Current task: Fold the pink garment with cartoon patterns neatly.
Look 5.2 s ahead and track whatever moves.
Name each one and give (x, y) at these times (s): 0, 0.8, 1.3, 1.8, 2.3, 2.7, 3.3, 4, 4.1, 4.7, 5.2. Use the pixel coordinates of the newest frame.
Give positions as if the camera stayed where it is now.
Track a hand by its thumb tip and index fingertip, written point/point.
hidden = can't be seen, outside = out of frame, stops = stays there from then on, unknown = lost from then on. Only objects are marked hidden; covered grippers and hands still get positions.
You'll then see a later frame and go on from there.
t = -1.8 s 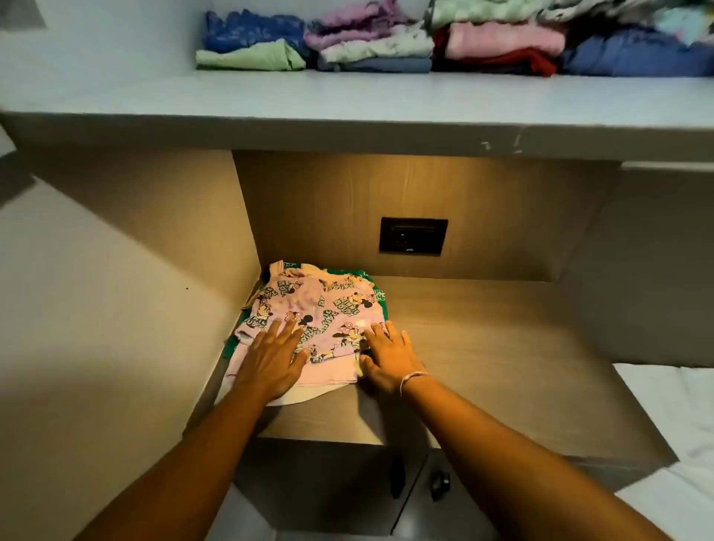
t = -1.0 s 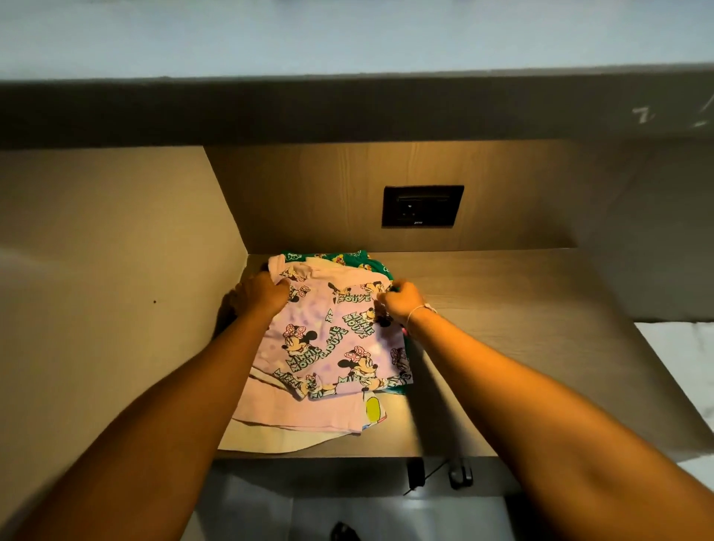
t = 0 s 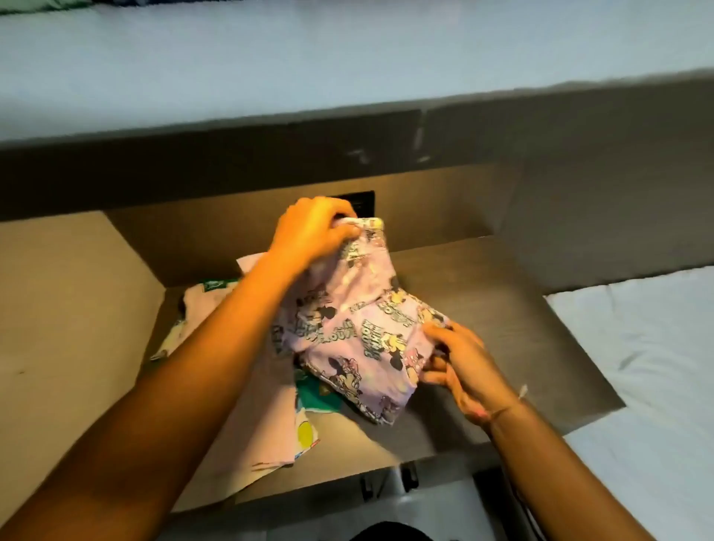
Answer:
pink cartoon-print shorts: (355, 323) (468, 357) (496, 356) (478, 365) (473, 358) (472, 361) (463, 368) (456, 365) (457, 365) (567, 355) (563, 363)
left hand: (357, 230)/(354, 222) (416, 433)/(420, 418) (407, 354)/(416, 357) (434, 313)/(418, 297) (421, 343)/(428, 307) (413, 393)/(438, 379) (418, 349)/(410, 366) (431, 369)/(400, 394) (427, 364)/(406, 385) (528, 337)/(505, 322) (553, 387)/(524, 336)
right hand: (422, 330)/(415, 327) (521, 413)/(514, 392) (539, 394)/(529, 386) (519, 350)/(520, 336) (483, 403)/(482, 376) (504, 421)/(478, 385) (482, 367)/(481, 369) (458, 364)/(465, 338) (454, 368)/(465, 343) (557, 357)/(573, 353) (560, 373)/(565, 338)

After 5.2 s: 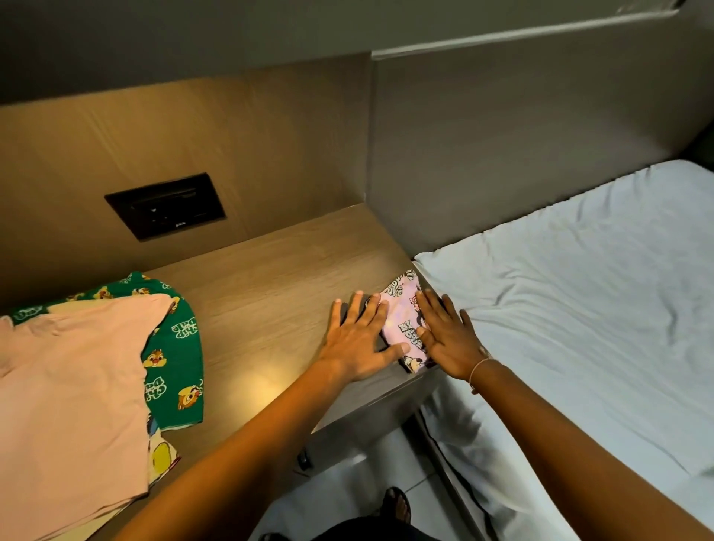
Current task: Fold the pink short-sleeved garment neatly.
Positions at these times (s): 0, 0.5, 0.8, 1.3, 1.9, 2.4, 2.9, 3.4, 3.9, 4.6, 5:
pink cartoon-print shorts: (404, 320) (373, 308) (382, 325) stops
pink short-sleeved shirt: (69, 407) (69, 407) (69, 407) (5, 441) outside (98, 315) (233, 352) (255, 368) (238, 372) (234, 390) (254, 376)
left hand: (407, 343)/(386, 298) (298, 373)/(274, 330) (143, 494)/(124, 474) (104, 504)/(99, 496) outside outside (145, 446)/(160, 436) (205, 335)/(183, 310) (195, 388)/(193, 364) (165, 512)/(171, 502) (161, 361)/(164, 356)
right hand: (418, 326)/(421, 293) (370, 306)/(376, 269) (190, 376)/(171, 341) (140, 369)/(124, 365) (122, 331)/(104, 329) (229, 193)/(201, 180) (363, 381)/(330, 364) (290, 309)/(291, 280) (299, 348)/(292, 320) (372, 429)/(352, 416) (342, 326)/(341, 324)

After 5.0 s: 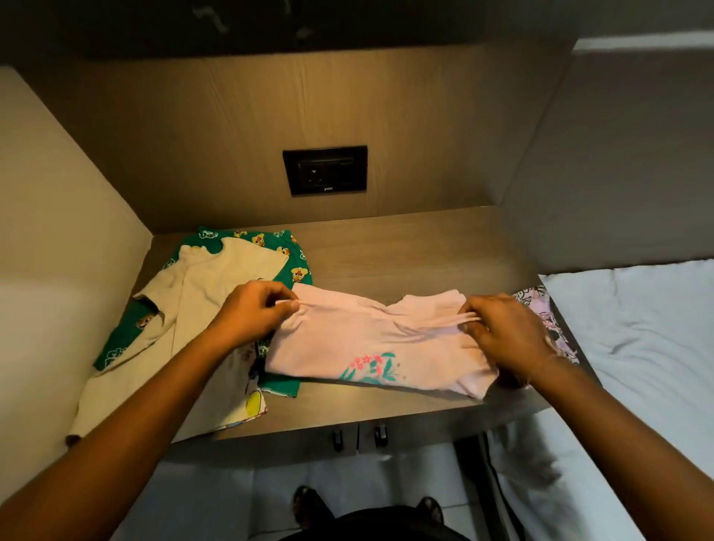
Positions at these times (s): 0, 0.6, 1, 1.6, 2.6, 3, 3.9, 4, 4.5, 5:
pink short-sleeved shirt: (379, 344) (377, 336) (373, 342) (371, 339) (401, 322) (405, 336) (388, 323) (387, 323) (399, 312) (534, 325)
left hand: (297, 304)/(298, 301) (321, 303)/(327, 285) (307, 321)/(313, 309) (307, 298)/(310, 295) (388, 430)/(398, 376) (398, 418)/(394, 405) (369, 316)/(353, 320) (372, 316)/(359, 322) (385, 306)/(376, 290) (520, 343)/(490, 270)
right hand: (462, 324)/(461, 321) (436, 316)/(426, 293) (447, 336)/(441, 325) (437, 328)/(440, 326) (428, 425)/(418, 380) (435, 421)/(422, 400) (401, 316)/(415, 318) (396, 315)/(409, 320) (409, 308)/(415, 306) (543, 319)/(577, 279)

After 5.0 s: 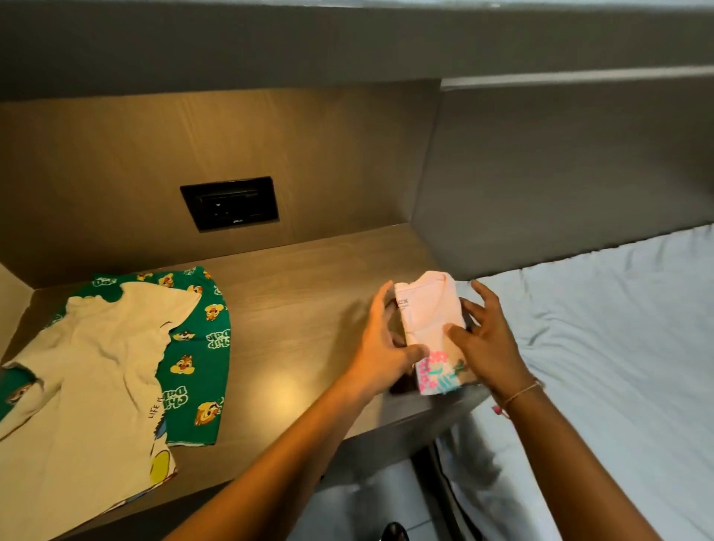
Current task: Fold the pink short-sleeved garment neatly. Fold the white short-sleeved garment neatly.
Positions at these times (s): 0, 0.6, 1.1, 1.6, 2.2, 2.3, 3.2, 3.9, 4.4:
pink short-sleeved shirt: (434, 331) (452, 343) (431, 335) stops
white short-sleeved shirt: (89, 402) (89, 402) (89, 402) (92, 399) (39, 405) (101, 350) (294, 366) (298, 364) (289, 309)
left hand: (428, 350)/(394, 284) (449, 382)/(429, 319) (247, 419)/(230, 387) (129, 467)/(123, 461) outside outside (217, 374)/(217, 344) (225, 367)/(227, 358) (193, 288)/(192, 276)
right hand: (447, 324)/(470, 283) (456, 341)/(463, 307) (341, 351)/(339, 317) (180, 382)/(156, 354) (216, 271)/(183, 256) (255, 242)/(222, 227) (348, 370)/(330, 334) (342, 337)/(341, 325) (341, 262)/(346, 264)

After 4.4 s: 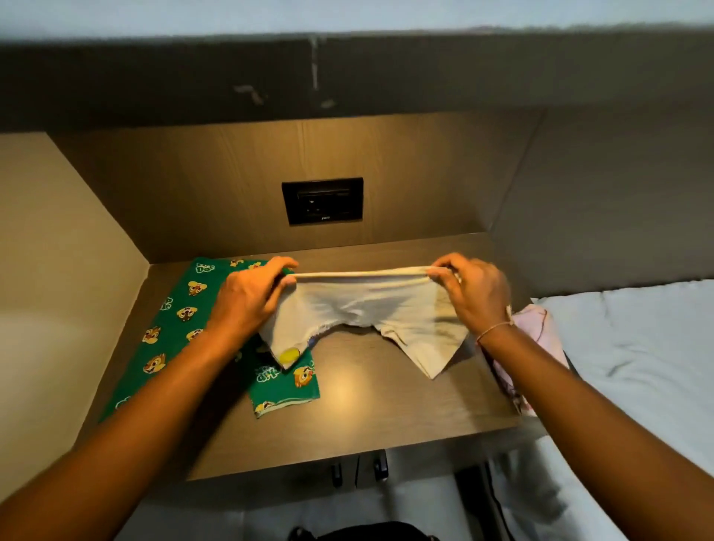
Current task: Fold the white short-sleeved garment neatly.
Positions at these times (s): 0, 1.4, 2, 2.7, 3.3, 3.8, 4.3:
white short-sleeved shirt: (366, 307) (368, 377) (367, 379) (362, 389) (405, 349) (400, 351) (393, 364)
left hand: (294, 277)/(293, 266) (311, 351)/(306, 337) (301, 348)/(305, 340) (288, 371)/(288, 351) (361, 263)/(364, 256) (387, 325)/(391, 306) (390, 455)/(392, 442)
right hand: (433, 267)/(436, 269) (428, 347)/(412, 321) (431, 357)/(423, 332) (431, 367)/(428, 351) (448, 378)/(459, 375) (436, 413)/(445, 390) (452, 455)/(437, 433)

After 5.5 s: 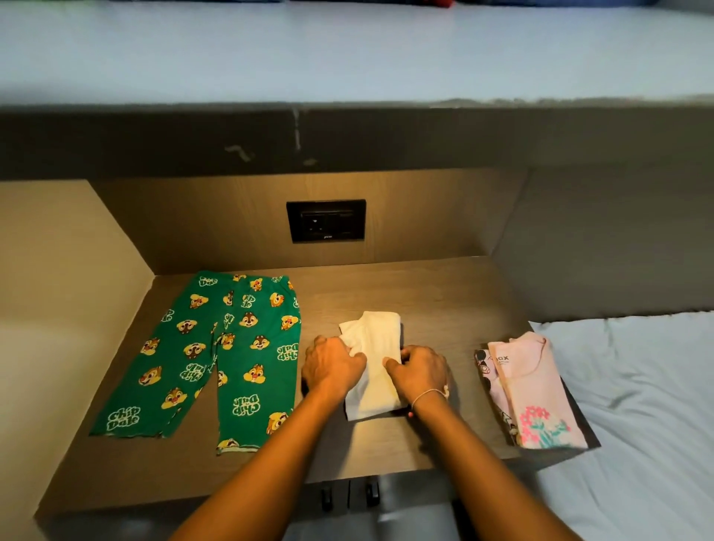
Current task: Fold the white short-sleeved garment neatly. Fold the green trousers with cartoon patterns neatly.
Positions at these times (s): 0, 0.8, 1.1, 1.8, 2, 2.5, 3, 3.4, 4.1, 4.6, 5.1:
white short-sleeved shirt: (374, 364) (525, 369) (551, 386) (544, 388) (540, 382) stops
green cartoon-print trousers: (214, 348) (214, 348) (214, 348) (214, 348) (214, 348) (214, 362) (243, 364) (276, 266) (343, 374) (350, 374) (350, 374)
left hand: (358, 353)/(346, 358) (507, 376)/(473, 306) (530, 395)/(502, 332) (483, 393)/(467, 344) (335, 407)/(320, 380) (213, 453)/(218, 446) (133, 334)/(137, 327) (104, 243)/(112, 230) (331, 320)/(334, 296) (309, 336)/(309, 324) (219, 426)/(226, 424)
right hand: (384, 357)/(394, 361) (544, 362)/(580, 326) (565, 387)/(590, 362) (544, 360)/(570, 324) (440, 361)/(445, 322) (292, 346)/(279, 328) (312, 293)/(307, 290) (367, 280)/(361, 270) (384, 393)/(408, 356) (394, 410)/(406, 374) (396, 463)/(401, 453)

